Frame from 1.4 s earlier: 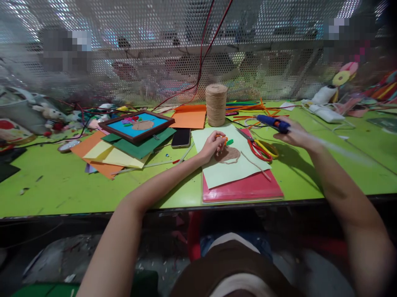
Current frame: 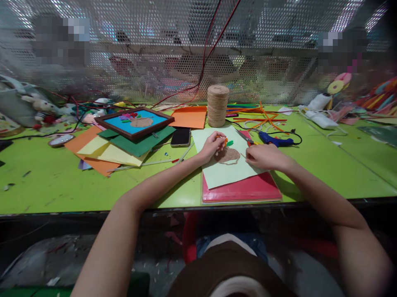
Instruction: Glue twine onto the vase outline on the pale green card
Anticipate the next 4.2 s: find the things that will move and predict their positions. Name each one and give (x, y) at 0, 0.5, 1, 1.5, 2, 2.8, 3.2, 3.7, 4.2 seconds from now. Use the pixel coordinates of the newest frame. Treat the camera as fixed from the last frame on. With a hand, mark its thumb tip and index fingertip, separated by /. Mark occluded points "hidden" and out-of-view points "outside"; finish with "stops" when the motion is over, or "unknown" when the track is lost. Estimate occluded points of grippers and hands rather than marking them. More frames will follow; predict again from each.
short piece of jute twine: (253, 164) (234, 157) (228, 160) (228, 162) (228, 161) (229, 162) (231, 161) (238, 156) (240, 157)
left hand: (226, 138)/(225, 138) (218, 148)/(219, 148) (216, 164)/(224, 162) (218, 166)/(224, 164) (220, 168)/(223, 166) (221, 170)/(223, 166) (225, 170)/(224, 165) (234, 171)/(232, 164) (235, 170)/(235, 162)
right hand: (248, 159)/(251, 162) (233, 154)/(229, 154) (230, 160)/(230, 162) (230, 161)/(230, 162) (230, 159)/(229, 160) (232, 158)/(235, 159) (233, 158)/(236, 159) (241, 153)/(238, 153) (253, 143)/(251, 143)

